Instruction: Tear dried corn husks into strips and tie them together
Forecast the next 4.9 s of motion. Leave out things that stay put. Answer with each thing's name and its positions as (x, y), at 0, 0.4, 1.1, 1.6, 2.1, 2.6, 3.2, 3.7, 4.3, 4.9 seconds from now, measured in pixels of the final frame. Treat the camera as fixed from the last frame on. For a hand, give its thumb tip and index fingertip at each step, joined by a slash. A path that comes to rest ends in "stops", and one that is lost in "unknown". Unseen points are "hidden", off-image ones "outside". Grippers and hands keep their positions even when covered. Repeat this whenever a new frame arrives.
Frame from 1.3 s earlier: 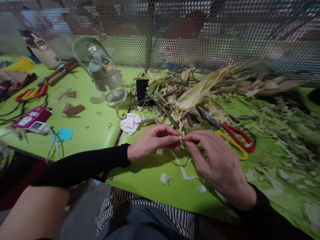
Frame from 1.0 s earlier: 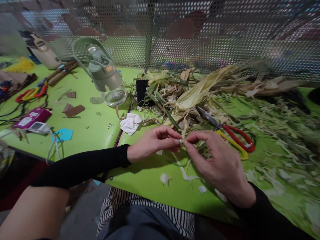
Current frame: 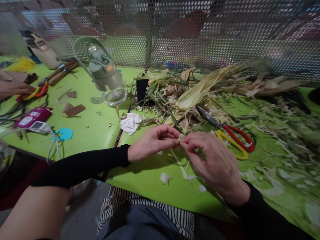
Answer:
small tied bundle of corn husk strips: (179, 140) (180, 141) (180, 140) (181, 142) (179, 140) (179, 144) (176, 137) (175, 130) (176, 127) (179, 133)
left hand: (182, 142)/(179, 137) (183, 139)/(178, 138) (180, 136)/(176, 137) (181, 138)/(177, 140) (182, 141)/(173, 139) (183, 146)/(176, 144) (186, 144)/(175, 137) (182, 133)/(176, 127) (179, 130)/(174, 125) (181, 137)/(178, 130)
right hand: (186, 144)/(186, 151) (182, 138)/(182, 137) (178, 139)/(180, 137) (181, 142)/(183, 142) (178, 137)/(178, 139) (178, 137)/(179, 141) (181, 136)/(183, 142) (172, 139)/(174, 148) (172, 140)/(173, 152) (171, 146)/(175, 159)

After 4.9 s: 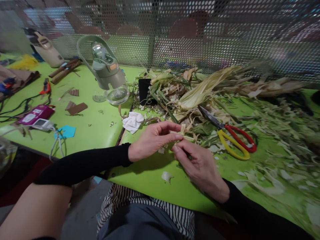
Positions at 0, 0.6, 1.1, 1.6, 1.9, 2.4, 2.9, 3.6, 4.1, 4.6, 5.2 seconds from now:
small tied bundle of corn husk strips: (182, 133) (180, 134) (181, 138) (184, 133) (185, 135) (187, 140) (192, 142) (179, 135) (179, 135) (178, 134) (177, 133)
left hand: (184, 136)/(181, 129) (186, 140)/(181, 136) (185, 143)/(182, 142) (181, 134)/(181, 132) (184, 140)/(178, 140) (184, 141)/(177, 149) (177, 140)/(172, 146) (181, 139)/(179, 133) (186, 143)/(179, 136) (180, 133)/(178, 133) (179, 137)/(179, 131)
right hand: (173, 145)/(177, 158) (184, 138)/(189, 152) (182, 136)/(183, 140) (182, 134)/(185, 130) (180, 139)/(184, 129) (178, 142)/(178, 139) (180, 142)/(184, 141) (180, 135)/(182, 134) (179, 137)/(185, 153) (189, 131)/(187, 144) (180, 136)/(184, 142)

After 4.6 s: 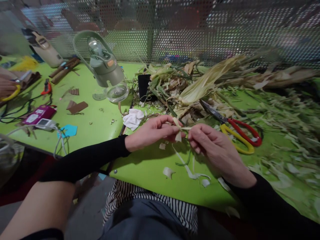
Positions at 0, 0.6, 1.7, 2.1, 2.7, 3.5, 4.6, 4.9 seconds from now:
small tied bundle of corn husk strips: (179, 129) (179, 128) (181, 123) (189, 119) (196, 117) (194, 124) (199, 122) (200, 119)
left hand: (181, 129)/(179, 129) (180, 132)/(181, 127) (182, 125)/(183, 124) (193, 126)/(187, 122) (190, 119)/(197, 117) (190, 127)/(186, 128) (198, 127)/(196, 125) (204, 122)/(195, 128)
right hand: (190, 126)/(189, 140) (182, 132)/(186, 137) (187, 123)/(185, 132) (189, 125)/(189, 136) (200, 122)/(198, 133) (188, 127)/(191, 127) (203, 122)/(209, 116) (201, 125)/(204, 131)

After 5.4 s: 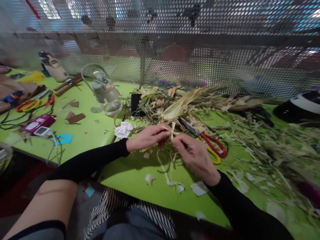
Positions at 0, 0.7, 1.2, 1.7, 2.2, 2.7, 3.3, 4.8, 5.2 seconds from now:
small tied bundle of corn husk strips: (172, 132) (172, 136) (175, 137) (171, 139) (176, 147) (172, 139) (172, 137) (171, 139) (171, 148)
left hand: (173, 134)/(172, 138) (174, 139)/(173, 143) (175, 141)/(171, 145) (170, 143)/(167, 146) (177, 147)/(169, 154) (173, 141)/(168, 144) (175, 140)/(168, 145) (171, 141)/(171, 147) (173, 150)/(173, 159)
right hand: (174, 137)/(175, 145) (175, 137)/(182, 150) (184, 134)/(183, 144) (178, 136)/(179, 145) (179, 136)/(182, 149) (173, 137)/(175, 147) (179, 131)/(176, 144) (173, 134)/(171, 136) (168, 139)/(167, 142)

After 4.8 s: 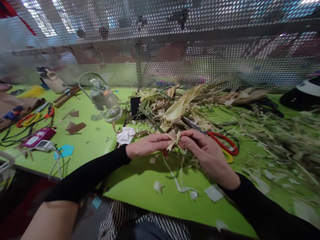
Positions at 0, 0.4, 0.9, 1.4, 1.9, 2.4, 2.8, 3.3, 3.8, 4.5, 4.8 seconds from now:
small tied bundle of corn husk strips: (176, 141) (178, 152) (179, 163) (170, 131) (173, 135) (175, 138) (174, 145) (173, 141) (173, 142) (172, 141) (173, 147)
left hand: (177, 144)/(177, 150) (180, 154)/(181, 164) (184, 159)/(188, 174) (176, 134)/(178, 132) (173, 137)/(170, 135) (173, 138)/(173, 138) (177, 148)/(166, 154) (172, 143)/(162, 151) (174, 144)/(174, 143) (168, 146)/(174, 143) (177, 153)/(177, 149)
right hand: (178, 136)/(175, 138) (174, 142)/(172, 145) (174, 145)/(178, 153) (182, 130)/(177, 133) (173, 136)/(173, 137) (175, 138)/(177, 139) (174, 143)/(178, 151) (174, 141)/(177, 149) (171, 147)/(175, 157) (173, 137)/(173, 136) (172, 139)/(172, 141)

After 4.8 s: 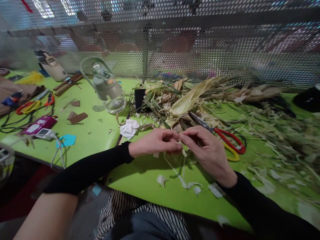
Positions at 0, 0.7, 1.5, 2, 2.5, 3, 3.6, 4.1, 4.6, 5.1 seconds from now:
small tied bundle of corn husk strips: (181, 142) (183, 144) (149, 107) (145, 93) (153, 102) (166, 118) (166, 121) stops
left hand: (185, 148)/(184, 145) (184, 145)/(187, 147) (152, 99)/(149, 103) (140, 97)/(150, 87) (153, 106)/(158, 99) (169, 121)/(166, 116) (166, 119)/(169, 120) (168, 125)/(170, 117) (169, 125)/(168, 121) (168, 126)/(167, 121)
right hand: (179, 134)/(180, 136) (183, 129)/(181, 133) (208, 138)/(210, 140) (183, 122)/(182, 120) (188, 107)/(187, 106) (172, 123)/(172, 129) (169, 127)/(174, 136) (171, 129)/(168, 121) (170, 129)/(168, 129) (170, 125)/(171, 124)

